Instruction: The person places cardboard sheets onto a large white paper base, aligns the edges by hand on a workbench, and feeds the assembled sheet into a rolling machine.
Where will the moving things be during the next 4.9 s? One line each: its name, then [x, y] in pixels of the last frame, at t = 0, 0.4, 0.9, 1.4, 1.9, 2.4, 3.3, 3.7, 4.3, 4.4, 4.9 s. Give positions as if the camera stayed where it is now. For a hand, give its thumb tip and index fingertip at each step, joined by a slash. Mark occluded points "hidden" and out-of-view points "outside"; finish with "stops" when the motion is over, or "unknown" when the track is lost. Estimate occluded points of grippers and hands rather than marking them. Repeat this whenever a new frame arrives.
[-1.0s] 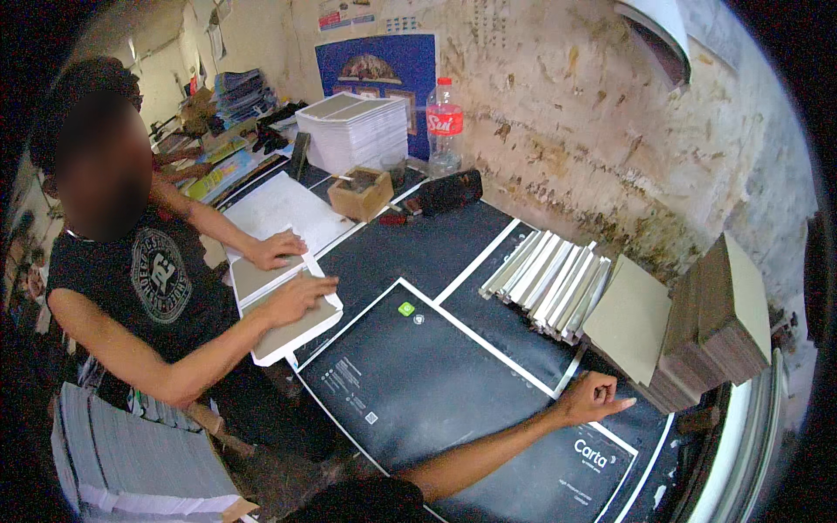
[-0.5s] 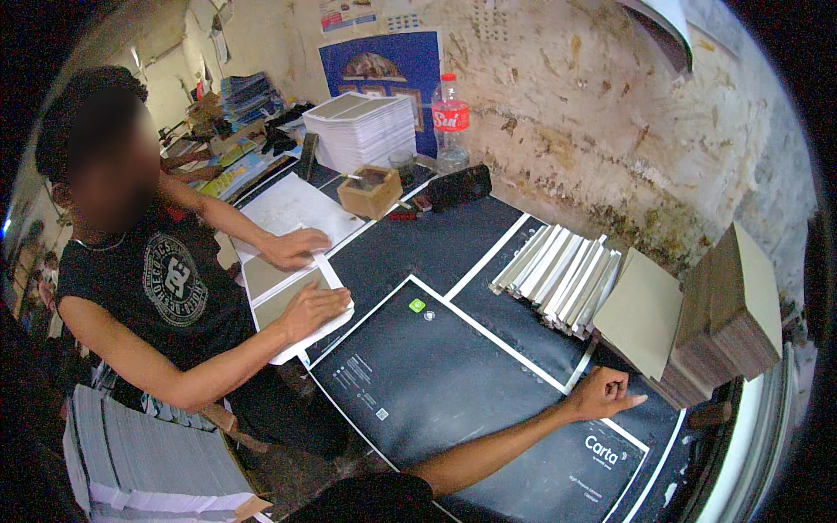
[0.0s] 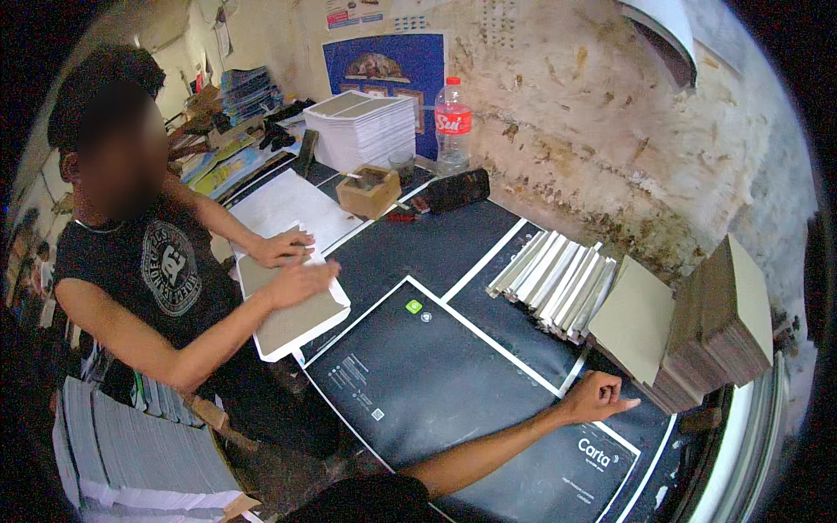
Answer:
left hand: [634, 404]/[607, 406] [633, 402]/[607, 403] [635, 407]/[608, 407] [636, 405]/[610, 405] [632, 405]/[606, 405] [635, 402]/[610, 404] [614, 388]/[602, 389] [607, 379]/[590, 378] [606, 383]/[589, 382] [615, 400]/[593, 400] unknown

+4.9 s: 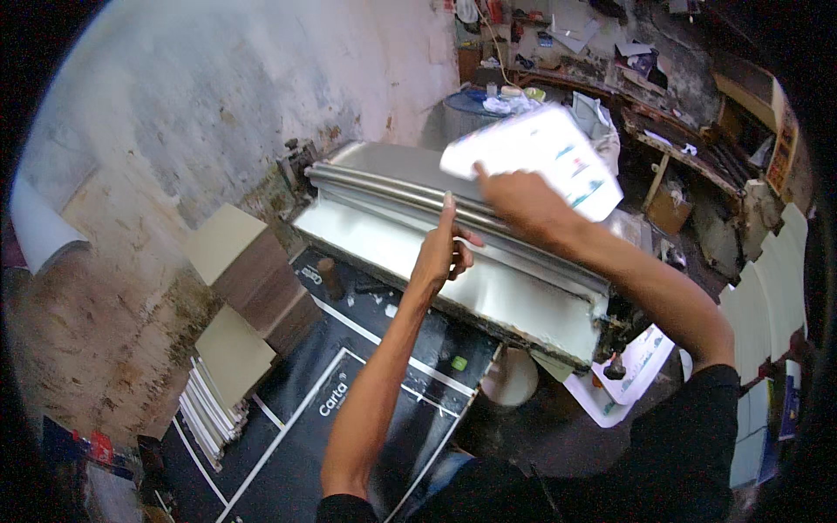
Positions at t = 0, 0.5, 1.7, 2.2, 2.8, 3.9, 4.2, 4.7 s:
white printed paper sheet with rounded corners: [539, 160] [490, 179] [500, 186] [498, 189] [432, 248] [347, 446] stops
left hand: [452, 202]/[473, 249] [407, 203]/[416, 225] [460, 249]/[456, 222] [461, 242]/[466, 226] [363, 297]/[338, 278] [334, 496]/[310, 465] [372, 497]/[341, 457] [367, 498]/[346, 458]
right hand: [492, 193]/[484, 170] [462, 195]/[462, 180] [473, 205]/[478, 173] [472, 193]/[475, 175] [525, 289]/[493, 231] [350, 368]/[327, 332] [506, 323]/[489, 262] [490, 365]/[453, 306]

